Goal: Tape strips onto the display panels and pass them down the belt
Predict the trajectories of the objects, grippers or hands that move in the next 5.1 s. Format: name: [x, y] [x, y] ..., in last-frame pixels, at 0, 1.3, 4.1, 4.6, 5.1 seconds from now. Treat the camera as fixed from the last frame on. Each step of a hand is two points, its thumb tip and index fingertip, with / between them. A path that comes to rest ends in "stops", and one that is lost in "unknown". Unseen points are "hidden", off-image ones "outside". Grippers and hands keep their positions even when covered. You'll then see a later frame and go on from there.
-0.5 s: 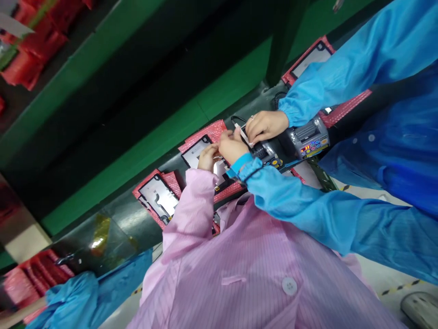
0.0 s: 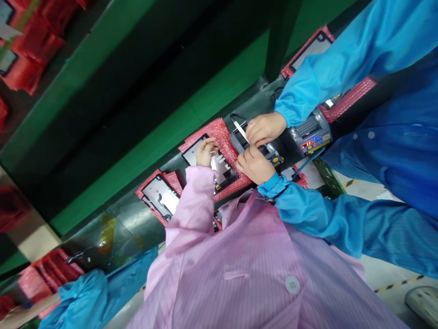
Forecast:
left hand: [213, 143]/[215, 140] [213, 142]/[215, 139] [217, 147]/[221, 145] stops
right hand: [239, 163]/[238, 161] [256, 161]/[258, 164] [254, 159]/[255, 166] stops

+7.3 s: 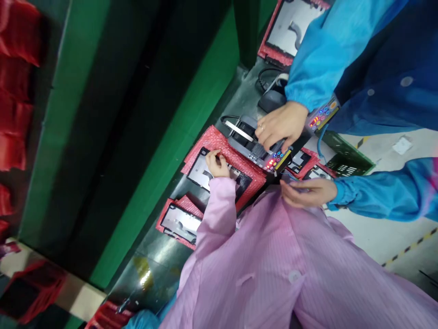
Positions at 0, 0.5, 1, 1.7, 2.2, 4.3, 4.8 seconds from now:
left hand: [219, 155]/[221, 152] [220, 164]/[222, 159] [227, 166]/[228, 161] [224, 168]/[226, 164] stops
right hand: [290, 184]/[283, 189] [292, 163]/[287, 167] [279, 157]/[269, 179] [273, 160]/[263, 176] [269, 150]/[260, 159] [249, 158]/[238, 160] unknown

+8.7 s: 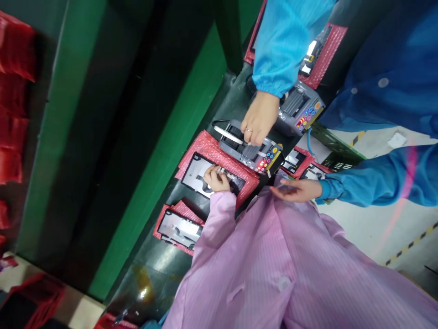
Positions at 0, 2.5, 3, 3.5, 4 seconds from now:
right hand: [279, 184]/[272, 188] [316, 151]/[293, 158] [298, 155]/[293, 164] [266, 158]/[257, 170] [261, 156]/[257, 171]

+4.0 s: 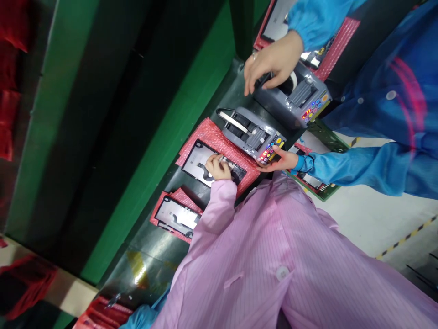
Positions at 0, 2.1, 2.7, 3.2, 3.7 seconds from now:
right hand: [265, 147]/[259, 162] [254, 145]/[243, 156] [244, 159]/[235, 171] [242, 168]/[223, 171] unknown

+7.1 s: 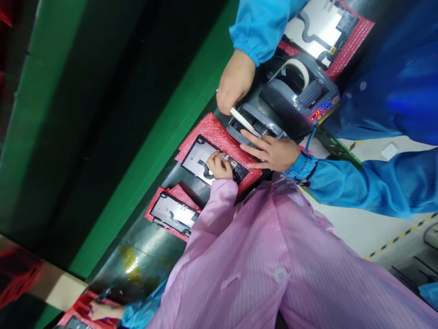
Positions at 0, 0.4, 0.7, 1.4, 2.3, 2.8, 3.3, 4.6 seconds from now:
right hand: [272, 154]/[265, 153] [252, 160]/[235, 153] [254, 162]/[236, 166] [258, 154]/[250, 151] [258, 156]/[252, 151] [260, 158]/[251, 151] [265, 156]/[251, 152] [261, 153]/[252, 153]

